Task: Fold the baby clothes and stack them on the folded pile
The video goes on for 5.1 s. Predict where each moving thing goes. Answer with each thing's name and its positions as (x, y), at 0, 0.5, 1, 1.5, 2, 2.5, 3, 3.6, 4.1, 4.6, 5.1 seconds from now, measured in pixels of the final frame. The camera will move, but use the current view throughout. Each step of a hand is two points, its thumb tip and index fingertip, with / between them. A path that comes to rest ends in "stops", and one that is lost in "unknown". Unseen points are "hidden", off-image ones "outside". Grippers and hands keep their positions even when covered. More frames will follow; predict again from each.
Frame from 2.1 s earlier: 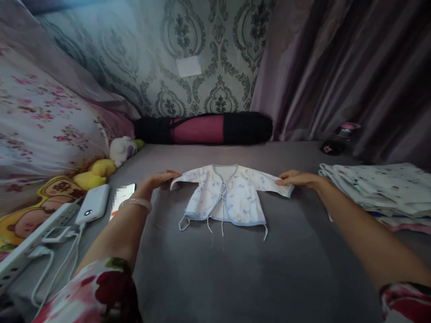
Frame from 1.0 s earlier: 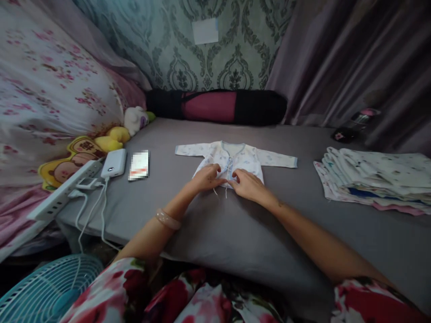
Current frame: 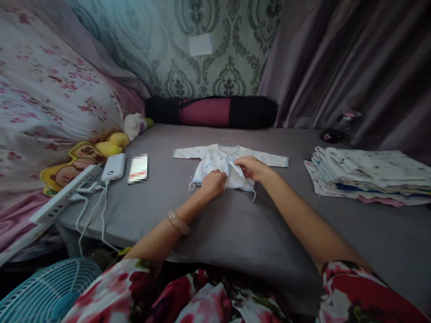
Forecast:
left hand: (226, 178)/(225, 180) (201, 172)/(201, 167) (200, 174)/(201, 167) (200, 175)/(202, 174) (199, 172)/(199, 171) (201, 174)/(200, 174) (198, 177)/(198, 177) (228, 174)/(222, 177) (224, 175)/(222, 176) (222, 175)/(221, 166) (227, 174)/(226, 165)
right hand: (234, 166)/(236, 165) (229, 164)/(228, 166) (226, 165)/(229, 158) (237, 174)/(239, 165) (253, 173)/(250, 179) (247, 176)/(254, 181) (252, 179)/(256, 181) (237, 166)/(243, 160) (231, 157)/(230, 156) (228, 159)/(228, 154) (229, 158)/(231, 152)

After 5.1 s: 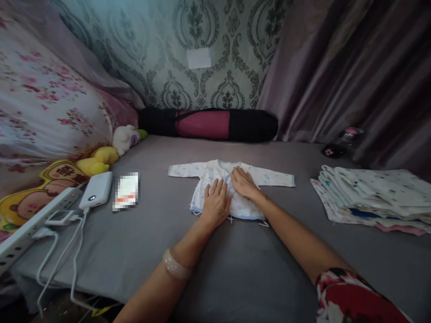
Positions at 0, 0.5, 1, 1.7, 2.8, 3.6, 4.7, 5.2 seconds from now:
left hand: (230, 198)/(228, 186) (238, 204)/(232, 189) (230, 198)/(217, 184) (231, 200)/(226, 186) (195, 200)/(192, 199) (202, 218)/(200, 219) (215, 180)/(220, 173) (230, 174)/(231, 171)
right hand: (231, 177)/(233, 169) (235, 169)/(240, 162) (210, 169)/(212, 162) (236, 193)/(237, 181) (223, 212)/(219, 197) unknown

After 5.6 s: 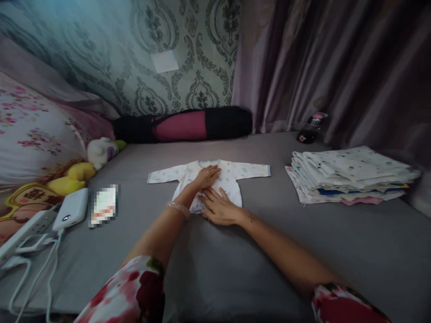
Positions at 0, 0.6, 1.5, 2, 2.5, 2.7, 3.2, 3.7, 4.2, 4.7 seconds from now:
left hand: (217, 175)/(220, 171) (230, 171)/(231, 169) (235, 177)/(232, 165) (237, 180)/(234, 166) (209, 173)/(208, 167) (202, 180)/(203, 174) (202, 181)/(204, 170) (204, 181)/(205, 173) (209, 182)/(208, 173) (210, 184)/(207, 173)
right hand: (201, 212)/(198, 197) (260, 162)/(258, 164) (257, 152)/(255, 153) (244, 149)/(240, 149) (232, 155)/(229, 155) (224, 158)/(221, 160) (209, 173)/(207, 175) (207, 175)/(209, 167) (214, 172)/(220, 163) (219, 170)/(225, 162)

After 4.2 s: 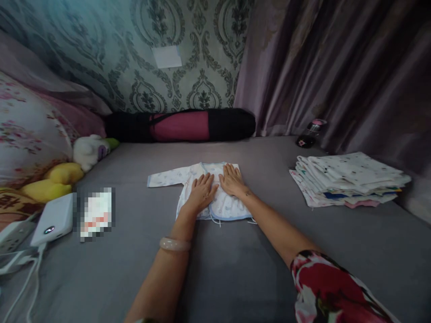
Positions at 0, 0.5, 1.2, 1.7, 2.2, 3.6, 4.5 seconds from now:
left hand: (216, 185)/(213, 176) (217, 188)/(213, 176) (216, 190)/(213, 177) (197, 176)/(197, 168) (160, 175)/(157, 173) (153, 173)/(149, 171) (181, 156)/(183, 151)
right hand: (220, 174)/(225, 165) (225, 173)/(230, 165) (222, 187)/(225, 175) (209, 203)/(210, 189) (217, 174)/(219, 167) (187, 175)/(190, 169) (214, 162)/(206, 164)

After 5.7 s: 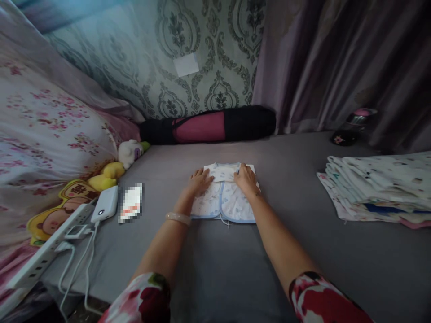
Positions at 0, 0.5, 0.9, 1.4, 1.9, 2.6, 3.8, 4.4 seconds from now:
left hand: (213, 177)/(208, 170) (222, 178)/(221, 170) (223, 174)/(220, 167) (222, 179)/(219, 171) (220, 182)/(216, 172) (222, 207)/(223, 193) (200, 200)/(192, 186) (192, 218)/(200, 204)
right hand: (239, 173)/(241, 168) (225, 178)/(224, 170) (231, 172)/(238, 164) (226, 174)/(229, 166) (227, 179)/(229, 170) (227, 209)/(225, 194) (253, 198)/(253, 184) (266, 223)/(252, 213)

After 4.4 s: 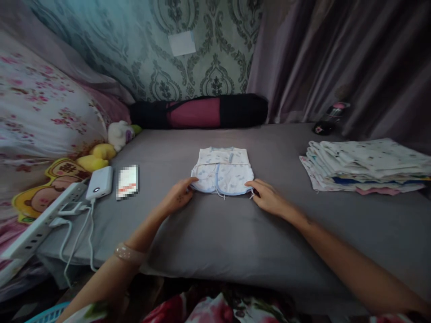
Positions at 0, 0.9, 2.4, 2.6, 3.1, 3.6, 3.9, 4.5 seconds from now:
white baby shirt with blue trim: (222, 171) (225, 181) (227, 167) stops
left hand: (191, 193)/(199, 181) (193, 201)/(206, 199) (203, 158)/(202, 159) (202, 156)/(200, 159) (198, 157)/(195, 159) (197, 176)/(194, 179) (197, 175)/(191, 180) (220, 166)/(223, 163)
right hand: (256, 194)/(245, 187) (268, 206)/(241, 199) (249, 157)/(246, 155) (250, 156)/(248, 158) (256, 156)/(253, 160) (254, 175)/(257, 180) (255, 175)/(259, 182) (226, 164)/(222, 160)

